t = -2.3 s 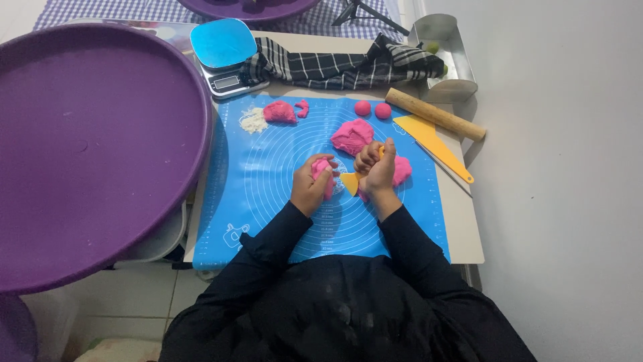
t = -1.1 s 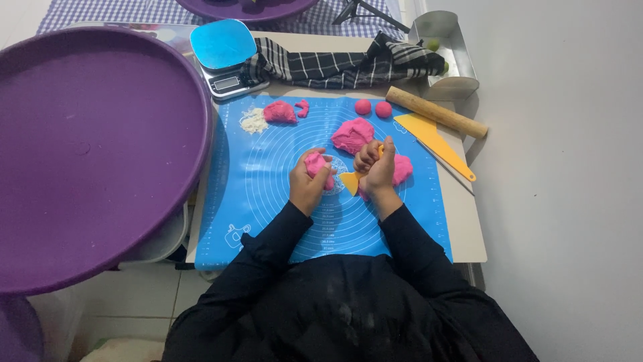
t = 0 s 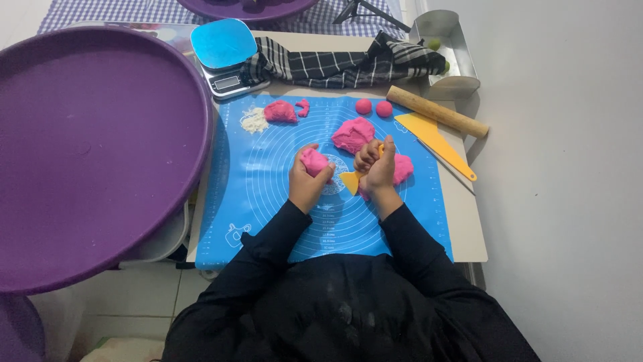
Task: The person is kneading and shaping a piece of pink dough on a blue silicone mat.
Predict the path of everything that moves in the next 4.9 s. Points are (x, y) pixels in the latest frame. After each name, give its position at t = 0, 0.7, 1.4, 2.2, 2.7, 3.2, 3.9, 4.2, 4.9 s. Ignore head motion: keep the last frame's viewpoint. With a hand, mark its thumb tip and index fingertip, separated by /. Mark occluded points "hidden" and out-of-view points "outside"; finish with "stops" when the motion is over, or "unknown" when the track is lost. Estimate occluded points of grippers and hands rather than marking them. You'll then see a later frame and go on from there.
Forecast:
left hand: (336, 166)/(318, 145) (337, 166)/(315, 142) (330, 169)/(331, 152) (330, 165)/(327, 153) (321, 166)/(329, 163) (332, 164)/(320, 147) (330, 164)/(322, 144) (327, 160)/(327, 152) (319, 154)/(322, 140)

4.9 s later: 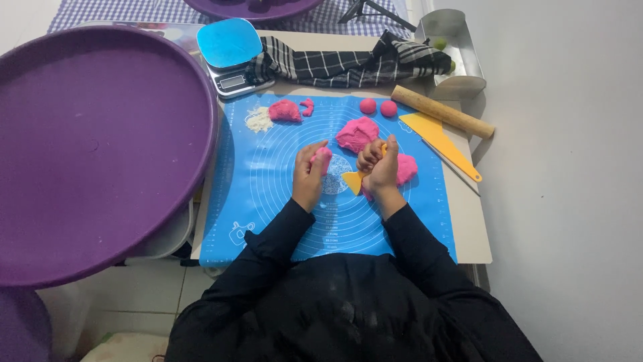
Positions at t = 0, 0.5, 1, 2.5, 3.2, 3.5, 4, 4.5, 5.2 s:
small lump of pink dough: (321, 159) (326, 167) (337, 174) (337, 170) (336, 172) (339, 177) (331, 168) stops
small yellow plastic scraper: (356, 180) (355, 180) (356, 180) (354, 168) (369, 162) (382, 153) (389, 162) (382, 157) (380, 156)
left hand: (323, 154)/(326, 140) (329, 167)/(341, 151) (333, 173)/(349, 161) (346, 175)/(344, 161) (339, 166)/(340, 163) (340, 167)/(349, 171) (335, 165)/(336, 159) (330, 163)/(324, 142) (336, 163)/(337, 158)
right hand: (392, 134)/(379, 158) (393, 133)/(379, 158) (394, 134)/(379, 158) (331, 164)/(338, 162) (336, 167)/(337, 160) (339, 173)/(342, 167) (326, 183)/(335, 155) (330, 170)/(335, 157) (329, 182)/(334, 150)

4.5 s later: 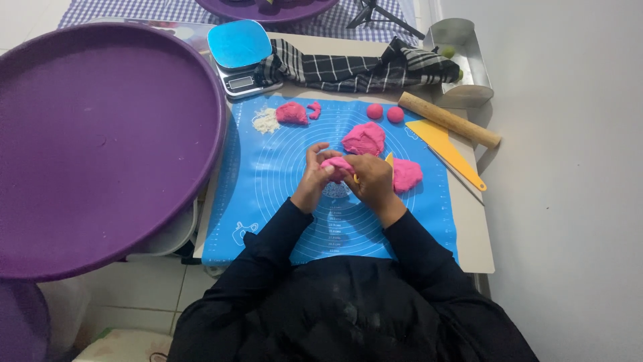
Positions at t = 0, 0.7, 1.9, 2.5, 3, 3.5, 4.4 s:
small lump of pink dough: (338, 168) (334, 171) (341, 166) (341, 169) (337, 169) (336, 171) (343, 180)
left hand: (336, 166)/(330, 144) (342, 166)/(343, 161) (343, 171)/(342, 152) (345, 172)/(345, 165) (334, 163)/(340, 162) (333, 163)/(341, 163) (339, 166)/(338, 176)
right hand: (335, 172)/(341, 160) (335, 185)/(340, 152) (338, 171)/(344, 157) (340, 172)/(347, 162) (329, 183)/(334, 148) (327, 187)/(332, 160) (332, 183)/(340, 164)

